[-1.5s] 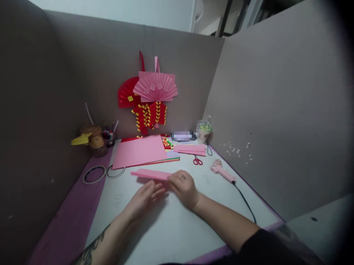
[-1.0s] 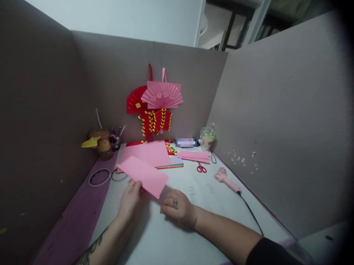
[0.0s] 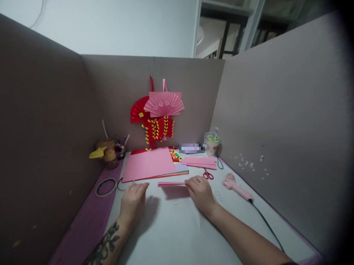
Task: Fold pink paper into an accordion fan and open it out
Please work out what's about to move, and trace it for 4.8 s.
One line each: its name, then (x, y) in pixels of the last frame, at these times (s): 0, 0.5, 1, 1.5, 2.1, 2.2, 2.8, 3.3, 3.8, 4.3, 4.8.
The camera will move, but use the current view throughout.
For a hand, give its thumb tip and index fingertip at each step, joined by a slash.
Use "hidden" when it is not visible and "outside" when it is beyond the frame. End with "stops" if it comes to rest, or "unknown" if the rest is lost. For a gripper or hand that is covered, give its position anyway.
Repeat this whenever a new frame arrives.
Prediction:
folded pink paper strip: (175, 184) (167, 189) (164, 192) (166, 190) (168, 188) (167, 189) (167, 192) stops
left hand: (144, 190)/(151, 185) (154, 197)/(163, 189) (162, 205)/(166, 200) (159, 204)/(162, 204) (162, 201)/(163, 202) (161, 200)/(163, 203) (150, 202)/(150, 207) (149, 203)/(151, 205) (159, 201)/(158, 205) (156, 198)/(154, 203) (155, 200)/(153, 203)
right hand: (188, 182)/(184, 184) (184, 188)/(178, 185) (177, 197)/(177, 199) (181, 194)/(179, 195) (168, 198)/(166, 199) (168, 198)/(166, 199) (190, 194)/(190, 196) (188, 194)/(185, 196) (178, 197)/(178, 201) (181, 193)/(182, 197) (181, 194)/(183, 197)

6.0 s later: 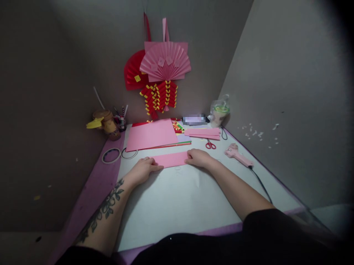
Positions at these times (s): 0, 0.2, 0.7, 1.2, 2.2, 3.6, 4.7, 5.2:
left hand: (156, 168)/(164, 168) (157, 168)/(166, 166) (158, 169)/(166, 167) (158, 168)/(166, 167) (159, 172)/(162, 171) (155, 166)/(156, 162) (161, 179)/(153, 176) (149, 178)/(149, 181)
right hand: (186, 161)/(190, 160) (188, 159)/(191, 159) (187, 159)/(191, 162) (187, 159)/(189, 162) (177, 174)/(177, 169) (164, 181)/(160, 168) (185, 169)/(189, 165) (187, 166)/(193, 165)

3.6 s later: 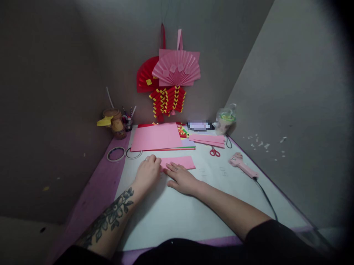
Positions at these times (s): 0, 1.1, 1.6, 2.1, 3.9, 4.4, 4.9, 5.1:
folded pink paper strip: (174, 163) (172, 163) (172, 164) (171, 163) (162, 167) (163, 166) (166, 164) (166, 164)
left hand: (159, 168)/(160, 163) (164, 181)/(156, 178) (152, 179)/(151, 182) (152, 169)/(147, 171) (162, 172)/(162, 171) (163, 171)/(164, 169) (163, 170)/(167, 165) (165, 169)/(166, 169)
right hand: (167, 184)/(163, 170) (188, 174)/(192, 170) (191, 171)/(196, 170) (182, 170)/(179, 167) unknown

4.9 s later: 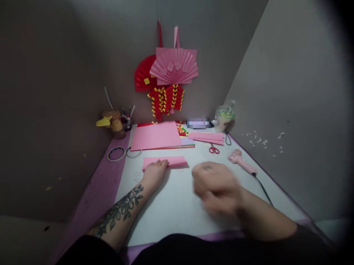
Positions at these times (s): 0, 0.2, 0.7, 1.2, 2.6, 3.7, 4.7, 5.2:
left hand: (163, 168)/(166, 163) (165, 167)/(165, 167) (167, 167)/(167, 168) (161, 167)/(161, 168) (160, 166)/(158, 168) (152, 168)/(147, 172) (152, 170)/(164, 169) (152, 170)/(164, 169)
right hand: (185, 193)/(180, 188) (174, 166)/(171, 162) (171, 165)/(172, 166) (177, 166)/(177, 167) (182, 163)/(182, 166) (186, 162)/(188, 164) stops

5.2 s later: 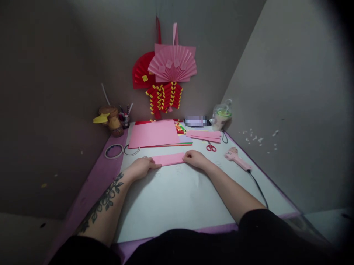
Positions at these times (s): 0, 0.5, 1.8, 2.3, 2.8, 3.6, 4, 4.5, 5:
left hand: (150, 167)/(161, 167) (149, 168)/(162, 166) (157, 169)/(159, 169) (147, 172)/(146, 173) unknown
right hand: (183, 159)/(187, 161) (184, 158)/(187, 161) (170, 177)/(171, 162) (183, 170)/(186, 161) (183, 169)/(188, 163) (169, 177)/(166, 161) (171, 180)/(168, 163) (182, 174)/(184, 164) (173, 170)/(170, 156)

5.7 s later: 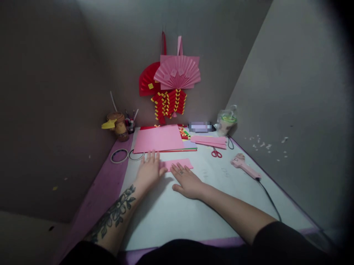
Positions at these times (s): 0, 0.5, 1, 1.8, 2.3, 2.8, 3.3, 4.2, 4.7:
left hand: (165, 170)/(160, 156) (174, 179)/(171, 164) (175, 180)/(172, 165) (167, 173)/(163, 161) (167, 172)/(167, 165) (167, 169)/(168, 169) (167, 170)/(167, 169) (167, 169)/(167, 169) (171, 170)/(170, 172)
right hand: (172, 187)/(170, 169) (174, 181)/(175, 163) (185, 164)/(185, 150) (190, 163)/(194, 151) (186, 167)/(184, 167) (186, 166)/(185, 168) (186, 167)/(185, 169) (184, 167)/(184, 169) (179, 169)/(178, 172)

